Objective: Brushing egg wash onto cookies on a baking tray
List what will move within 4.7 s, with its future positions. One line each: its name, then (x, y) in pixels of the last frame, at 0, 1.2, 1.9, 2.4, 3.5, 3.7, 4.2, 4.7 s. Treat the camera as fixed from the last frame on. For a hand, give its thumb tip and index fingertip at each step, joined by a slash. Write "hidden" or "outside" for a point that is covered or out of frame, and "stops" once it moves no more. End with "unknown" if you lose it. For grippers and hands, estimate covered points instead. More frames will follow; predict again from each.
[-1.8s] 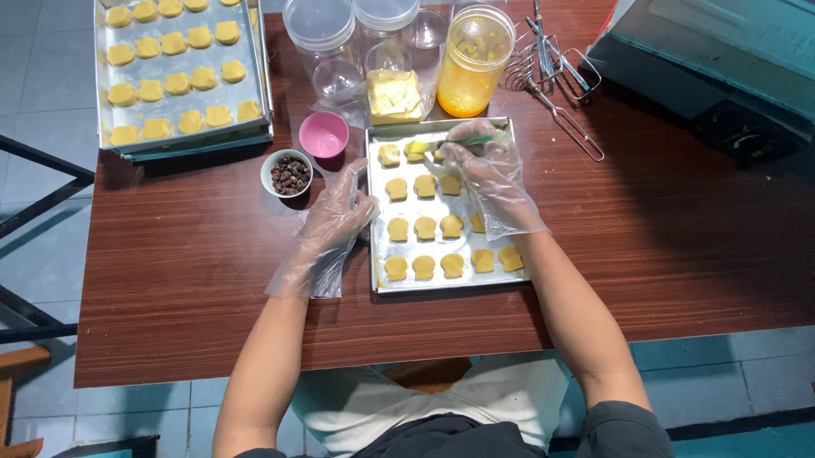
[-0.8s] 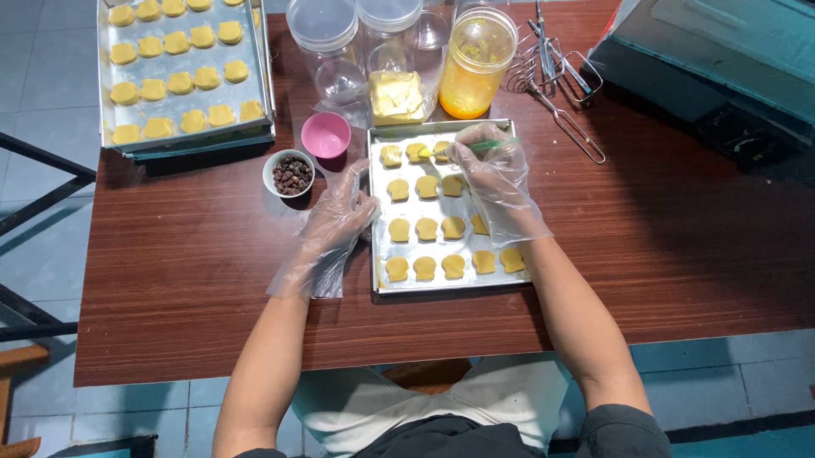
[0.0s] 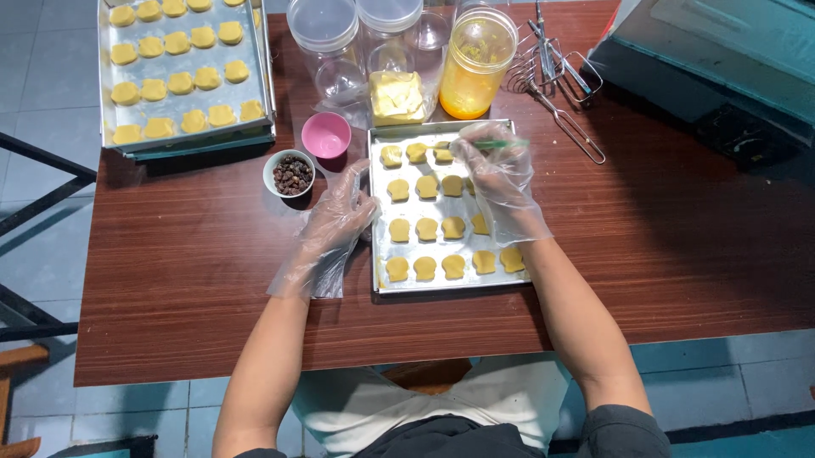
green-handled pastry brush: (471, 145) (453, 151) (460, 151) (462, 150) (455, 149) (458, 150) (447, 153) (441, 154)
right hand: (452, 140)/(457, 133) (444, 151)/(446, 144) (445, 142)/(446, 139) (448, 137)/(448, 133) (443, 148)/(442, 143) (449, 144)/(450, 138) (441, 156)/(436, 148) (438, 158)/(432, 146)

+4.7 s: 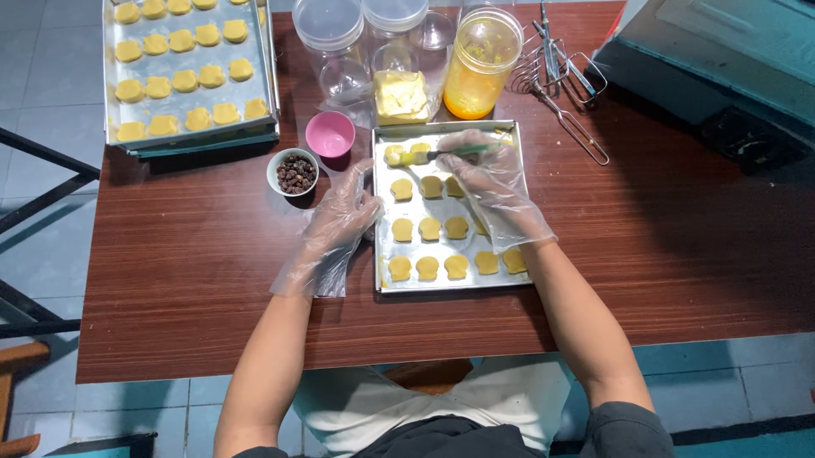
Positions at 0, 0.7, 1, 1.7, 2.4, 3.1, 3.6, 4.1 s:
green-handled pastry brush: (446, 154) (435, 154) (439, 149) (441, 149) (437, 161) (442, 159) (460, 150) (476, 143)
right hand: (443, 158)/(437, 147) (427, 157)/(427, 143) (436, 151)/(434, 139) (438, 151)/(435, 138) (437, 161)/(432, 153) (436, 158)/(433, 152) (449, 147)/(447, 143) (466, 131)/(469, 131)

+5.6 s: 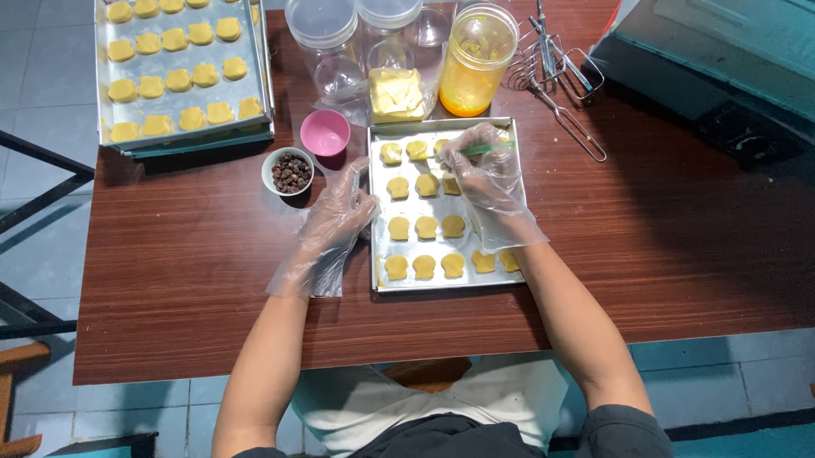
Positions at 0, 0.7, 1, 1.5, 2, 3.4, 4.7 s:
green-handled pastry brush: (466, 151) (463, 154) (450, 156) (455, 152) (451, 155) (468, 150) (460, 151)
right hand: (448, 147)/(457, 149) (443, 150)/(452, 152) (437, 157)/(438, 158) (445, 147)/(441, 145) (437, 154)/(432, 150) (456, 145)/(452, 144) (445, 147)/(441, 147)

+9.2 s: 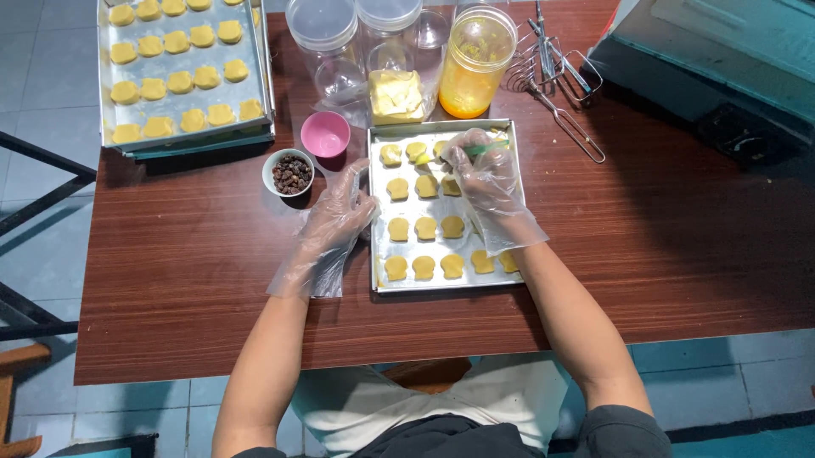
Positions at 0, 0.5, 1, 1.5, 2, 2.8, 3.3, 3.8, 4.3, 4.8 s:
right hand: (445, 149)/(443, 154) (441, 154)/(439, 153) (452, 146)/(450, 149) (454, 143)/(447, 148) (444, 154)/(439, 156) (446, 146)/(443, 143) (442, 146)/(443, 149) (448, 147)/(446, 148) (446, 147)/(449, 144) (448, 135)/(454, 135)

